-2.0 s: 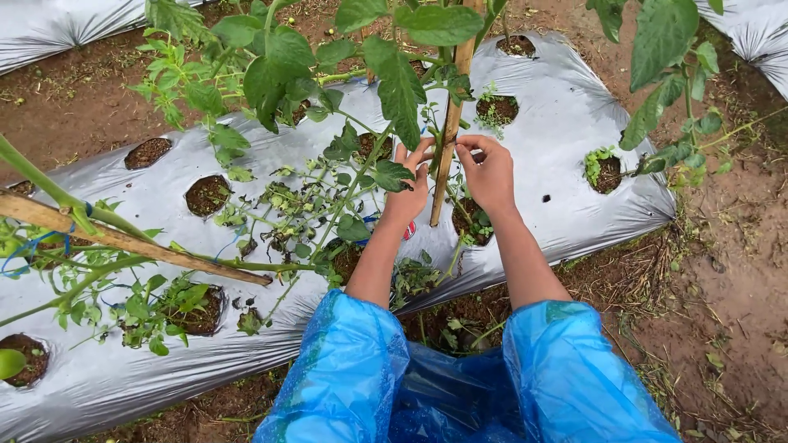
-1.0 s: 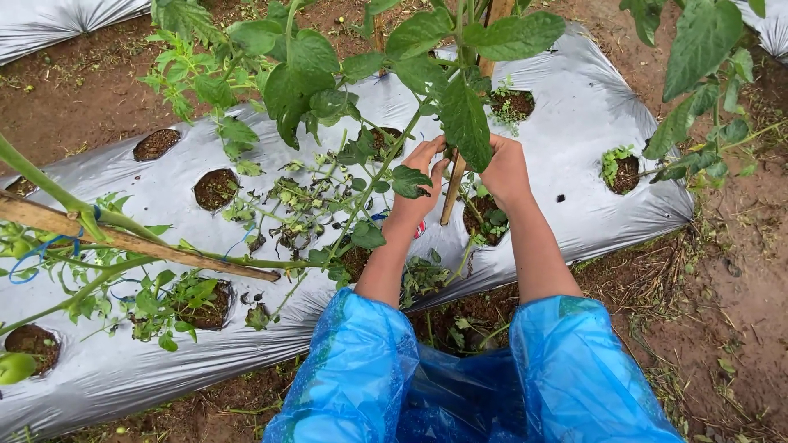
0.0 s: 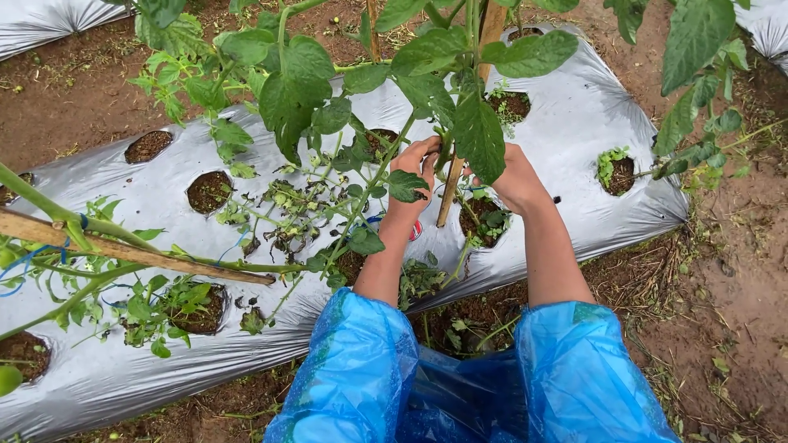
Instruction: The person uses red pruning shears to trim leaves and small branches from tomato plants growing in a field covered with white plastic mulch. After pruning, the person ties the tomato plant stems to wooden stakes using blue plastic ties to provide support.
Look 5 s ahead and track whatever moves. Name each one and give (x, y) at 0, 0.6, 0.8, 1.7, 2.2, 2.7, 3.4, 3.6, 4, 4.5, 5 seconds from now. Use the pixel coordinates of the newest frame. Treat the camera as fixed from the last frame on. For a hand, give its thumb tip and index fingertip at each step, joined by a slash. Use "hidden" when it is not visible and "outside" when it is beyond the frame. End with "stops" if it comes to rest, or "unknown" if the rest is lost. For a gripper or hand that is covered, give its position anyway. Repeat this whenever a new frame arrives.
blue plastic tie: hidden hidden hidden hidden hidden (433, 135) (465, 165) (463, 168) (466, 187) stops
left hand: (435, 151)/(436, 137) (433, 153)/(435, 138) (431, 155)/(431, 141) (440, 156)/(439, 136) (440, 153)/(439, 137) (434, 155)/(437, 144) (435, 169)/(440, 178) (446, 188)/(449, 196) (446, 189)/(450, 204) (448, 207)/(452, 212) (465, 209)/(473, 232)
right hand: (469, 162)/(464, 164) (456, 150)/(458, 163) (455, 151)/(458, 158) (452, 151)/(463, 138) (448, 152)/(445, 145) (481, 152)/(473, 152) (481, 170)/(474, 173) (481, 177)/(470, 180) (481, 184)/(473, 189) (483, 185)/(472, 189) (474, 180)/(466, 179)

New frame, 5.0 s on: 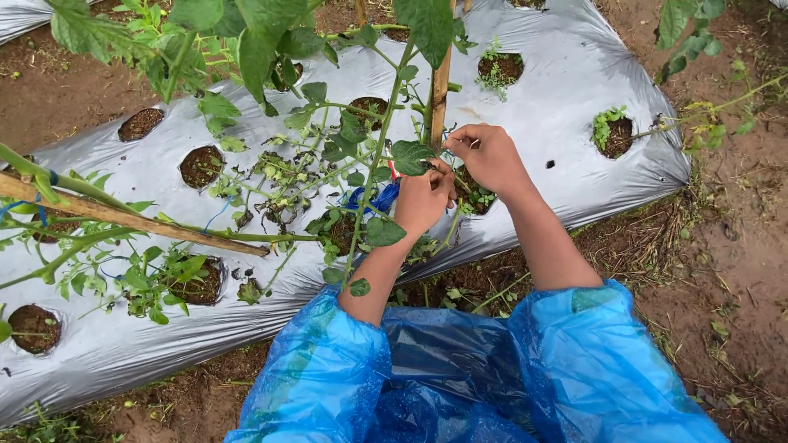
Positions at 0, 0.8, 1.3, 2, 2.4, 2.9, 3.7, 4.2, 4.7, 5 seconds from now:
blue plastic tie: (446, 150) (438, 147) (444, 145) (448, 151) hidden hidden hidden hidden (452, 136) (455, 133)
left hand: (449, 174)/(458, 197) (421, 173)/(421, 173) (439, 155)/(439, 154) (437, 153)/(437, 148) (433, 150)/(438, 148) (430, 150)/(431, 151) (434, 148)/(432, 169) (433, 152)/(436, 163) (435, 150)/(436, 166) (434, 142)/(437, 160)
right hand: (456, 143)/(448, 142) (447, 148)/(441, 150) (452, 152)/(446, 155) (456, 160)/(446, 165) (457, 163)/(443, 165) (453, 166)/(447, 167) (445, 154)/(446, 149) (439, 145)/(437, 149) (459, 138)/(452, 143) (475, 126)/(464, 132)

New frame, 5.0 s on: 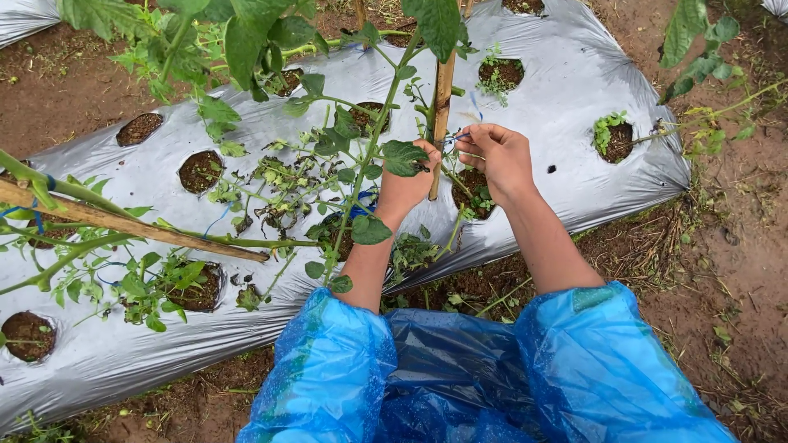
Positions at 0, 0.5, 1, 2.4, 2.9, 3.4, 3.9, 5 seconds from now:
blue plastic tie: (453, 137) (464, 127) (455, 135) (465, 132) (462, 133) (461, 130) (464, 128) (439, 149)
left hand: (432, 146)/(435, 164) (415, 144)/(411, 162) (411, 142)/(418, 155) (398, 182)/(384, 162) (432, 179)/(428, 188) (417, 134)/(417, 157) (419, 138)/(418, 155) (418, 154)/(418, 146)
right hand: (473, 129)/(462, 135) (483, 111)/(471, 121) (479, 99)/(474, 107) (445, 135)/(457, 135) (440, 136)/(454, 136) (440, 138)/(456, 137) (443, 136)/(457, 134) (435, 151)/(429, 138)

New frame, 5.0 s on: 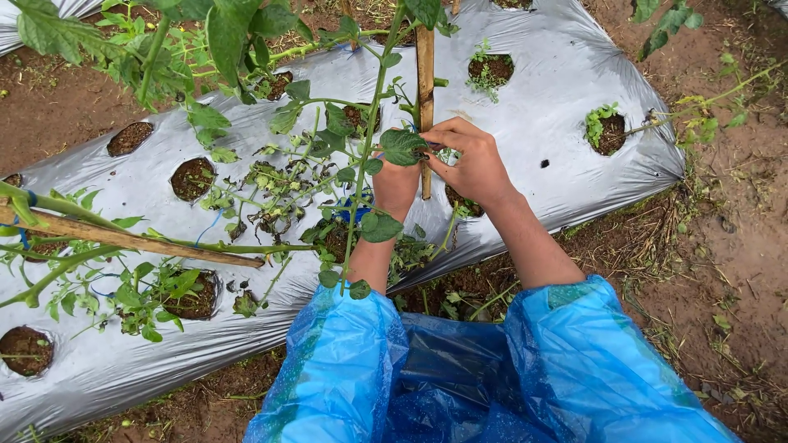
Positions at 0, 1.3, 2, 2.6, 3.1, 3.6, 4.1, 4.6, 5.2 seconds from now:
blue plastic tie: (431, 146) (425, 138) (426, 138) (431, 134) (431, 139) (436, 137) (438, 136) (440, 130) (446, 129)
left hand: (411, 151)/(410, 144) (419, 139)/(417, 136) (419, 136)/(416, 132) (420, 137)/(419, 130) (422, 138)/(422, 129) (424, 136)/(421, 134) (419, 141)/(421, 127) (427, 137)/(423, 135) (407, 154)/(405, 149)
right hand: (426, 149)/(419, 135) (432, 133)/(437, 129) (436, 139)/(433, 134) (438, 143)/(435, 142) (438, 151)/(438, 142) (452, 146)/(451, 133) (460, 148)/(456, 137) (468, 132)/(465, 129) (476, 122)/(474, 123)

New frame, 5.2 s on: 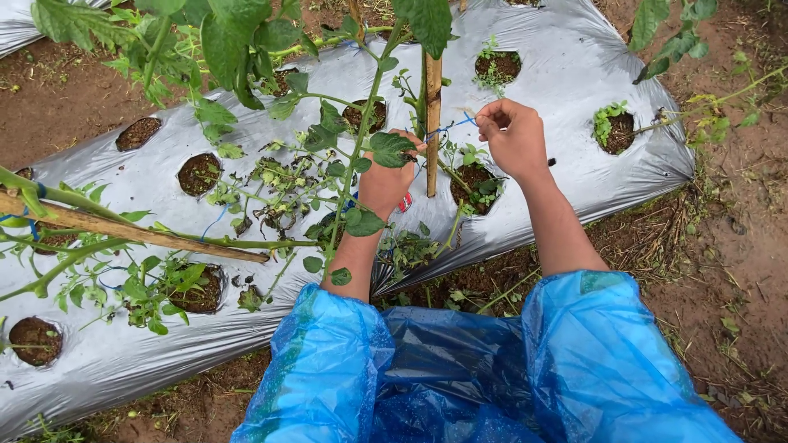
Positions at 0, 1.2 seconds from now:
left hand: (411, 151)/(410, 146) (411, 167)/(407, 179)

